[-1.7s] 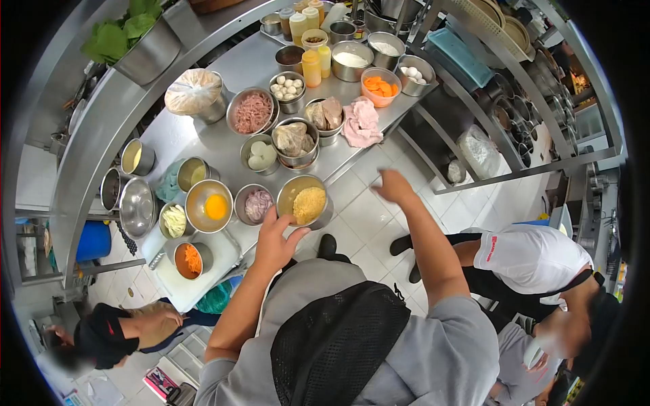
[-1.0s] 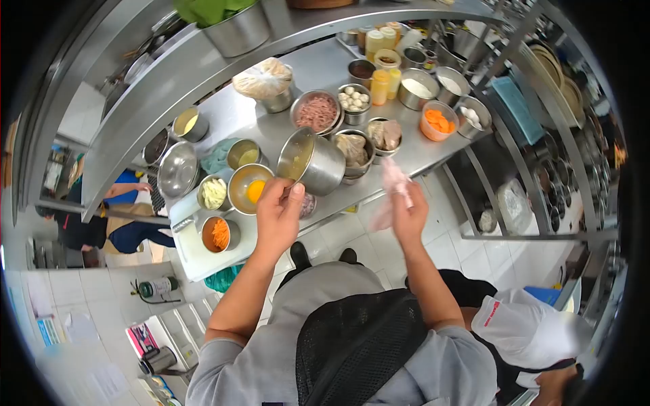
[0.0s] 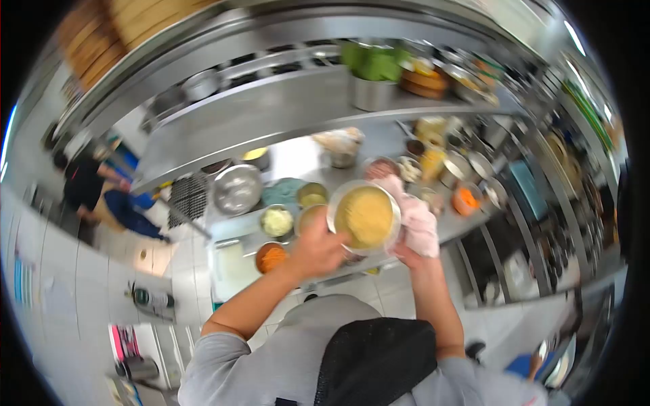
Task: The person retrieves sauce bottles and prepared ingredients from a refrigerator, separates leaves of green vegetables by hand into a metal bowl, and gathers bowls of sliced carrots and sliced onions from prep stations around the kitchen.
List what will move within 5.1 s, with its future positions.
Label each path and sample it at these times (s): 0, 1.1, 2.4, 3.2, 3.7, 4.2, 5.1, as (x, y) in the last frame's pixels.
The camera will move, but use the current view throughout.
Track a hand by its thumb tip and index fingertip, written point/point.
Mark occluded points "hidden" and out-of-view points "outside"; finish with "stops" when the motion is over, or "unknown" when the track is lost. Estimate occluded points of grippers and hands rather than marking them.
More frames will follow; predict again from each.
steel pot of yellow minced food: (364, 217) (192, 127) (192, 127) hidden hidden hidden hidden
pink cloth: (414, 218) (393, 263) (454, 216) (454, 216) (454, 216) hidden hidden
steel bowl of julienned carrots: (271, 258) (271, 258) (271, 258) (328, 290) (496, 337) (530, 366) (571, 353)
steel bowl of sliced red onions: (355, 247) (355, 247) (355, 247) (426, 301) (511, 335) (536, 379) (577, 344)
left hand: (346, 240)/(346, 229) (188, 138)/(164, 126) (314, 271)/(311, 269) (332, 278)/(322, 277) (508, 331)/(514, 331) (539, 366)/(538, 370) (576, 348)/(576, 348)
right hand: (398, 202)/(380, 197) (385, 261)/(383, 256) (393, 314)/(392, 313) (431, 322)/(438, 314) (511, 348)/(515, 348) (536, 381)/(538, 384) (568, 368)/(568, 367)

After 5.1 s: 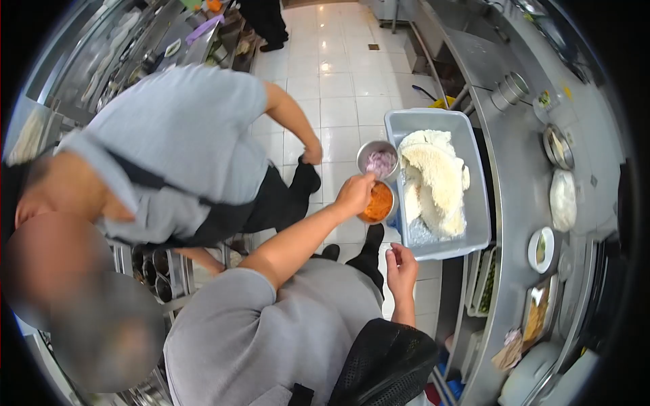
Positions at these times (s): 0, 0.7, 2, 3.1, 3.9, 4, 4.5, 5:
steel bowl of julienned carrots: (375, 202) (323, 99) outside hidden hidden hidden outside outside
steel bowl of sliced red onions: (377, 160) (349, 81) hidden hidden hidden hidden outside hidden
peeled carrot piece: hidden hidden outside outside (255, 7) (266, 3) outside outside
left hand: (371, 187)/(372, 186) (317, 88)/(321, 81) outside (215, 2)/(211, 5) (261, 10)/(260, 13) (274, 7)/(272, 10) outside outside
right hand: (390, 251)/(395, 242) (356, 85)/(356, 76) outside unknown

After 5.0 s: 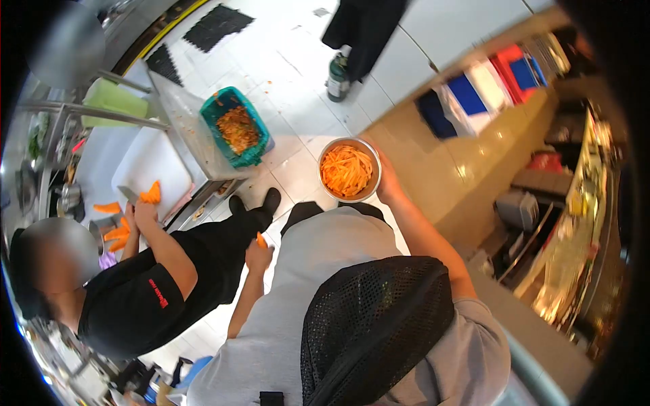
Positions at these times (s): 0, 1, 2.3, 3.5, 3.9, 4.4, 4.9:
steel bowl of julienned carrots: (349, 170) (235, 20) outside (118, 36) (107, 46) (100, 59) (91, 60)
steel bowl of sliced red onions: hidden hidden hidden (123, 44) (112, 54) (102, 66) (91, 67)
peeled carrot piece: (261, 241) outside outside (81, 138) (62, 121) (69, 102) (56, 79)
left hand: (271, 245)/(260, 244) (221, 13)/(219, 15) outside (86, 151)/(90, 157) (69, 140)/(66, 135) (77, 116)/(81, 113) (63, 88)/(67, 82)
right hand: (369, 152)/(359, 142) (243, 2)/(239, 7) outside (117, 35)/(118, 41) (106, 44)/(108, 51) (95, 59)/(97, 66) (88, 59)/(88, 66)

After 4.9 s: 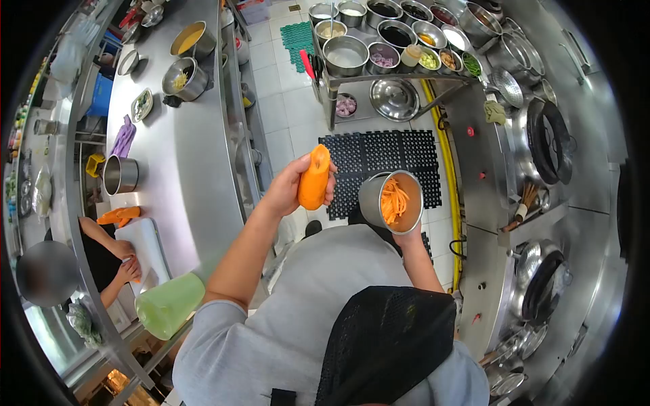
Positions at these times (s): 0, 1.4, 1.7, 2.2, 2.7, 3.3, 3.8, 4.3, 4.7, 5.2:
steel bowl of julienned carrots: (395, 202) (381, 55) (383, 64) (376, 70) (362, 79) (348, 88) hidden hidden hidden hidden
steel bowl of sliced red onions: (370, 199) hidden (394, 60) (410, 41) (392, 59) (359, 90) (339, 162) (334, 160) (341, 142) (344, 131)
peeled carrot piece: (315, 178) (357, 56) (361, 64) (355, 83) (348, 78) (320, 99) (317, 182) (319, 171) (328, 153) (331, 145)
left hand: (308, 155)/(331, 167) (373, 45)/(357, 46) (376, 61)/(361, 58) (369, 75)/(348, 73) (362, 73)/(350, 73) (333, 94)/(327, 95) (322, 168)/(317, 172) (323, 163)/(320, 166) (331, 147)/(328, 148) (337, 138)/(331, 142)
right hand: (407, 195)/(395, 182) (392, 46)/(381, 46) (399, 47)/(388, 49) (420, 27)/(406, 31) (403, 41)/(388, 48) (372, 62)/(370, 56) (387, 117)/(385, 115) (354, 109)/(350, 101) (345, 110)/(338, 106) (349, 102)/(345, 99)

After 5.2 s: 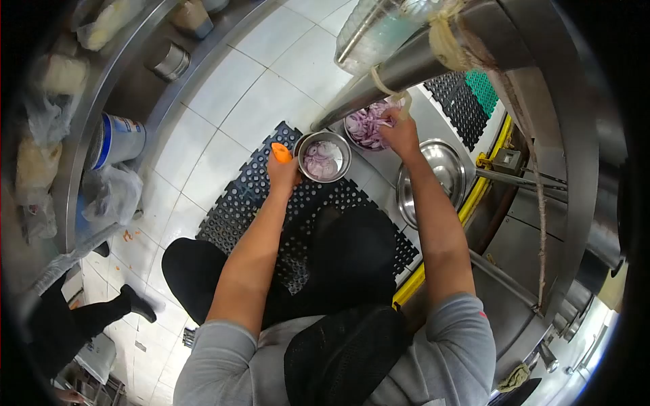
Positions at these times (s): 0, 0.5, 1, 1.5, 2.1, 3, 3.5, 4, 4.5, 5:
steel bowl of julienned carrots: hidden (311, 146) (284, 157) (75, 307) hidden hidden hidden hidden hidden hidden
steel bowl of sliced red onions: (324, 157) (330, 151) (301, 162) (77, 374) hidden hidden hidden hidden hidden hidden
peeled carrot piece: (281, 154) (285, 149) (254, 159) (59, 313) hidden hidden hidden hidden hidden hidden
handful of red onion slices: (385, 121) (330, 149) hidden hidden hidden hidden hidden hidden hidden hidden
left hand: (300, 155)/(288, 150) (304, 151)/(290, 147) (275, 162)/(260, 157) (73, 327)/(66, 305) unknown
right hand: (384, 127)/(384, 116) (334, 156)/(334, 142) (301, 172)/(296, 162) unknown

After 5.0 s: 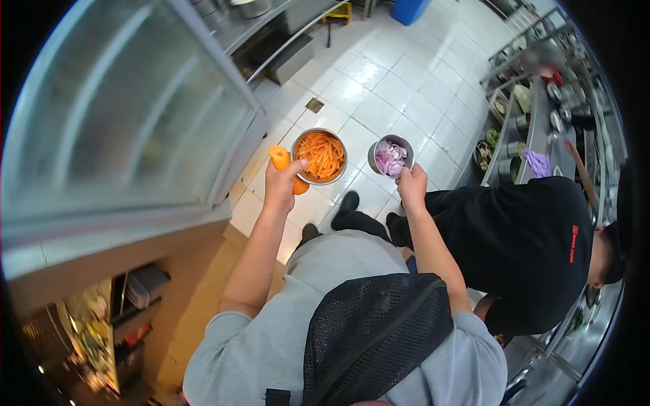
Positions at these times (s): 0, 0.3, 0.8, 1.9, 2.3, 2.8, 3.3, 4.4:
steel bowl of julienned carrots: (319, 156) (362, 94) (388, 42) (530, 46) (542, 37) (541, 42) (544, 56) (514, 83)
steel bowl of sliced red onions: (391, 156) (398, 112) (441, 81) (544, 141) stops
peeled carrot piece: (287, 170) (333, 101) (370, 40) (520, 35) (534, 27) (535, 34) (537, 47) (561, 137)
left hand: (304, 161)/(295, 151) (350, 94)/(343, 88) (382, 38)/(377, 39) (525, 39)/(522, 38) (539, 30)/(537, 33) (539, 38)/(538, 40) (543, 50)/(540, 53) (560, 134)/(561, 141)
right hand: (404, 168)/(400, 168) (417, 115)/(413, 118) (453, 87)/(451, 90) (540, 51)/(537, 54) (549, 42)/(550, 45) (547, 45)/(548, 50) (551, 60)/(550, 64) (515, 76)/(510, 84)

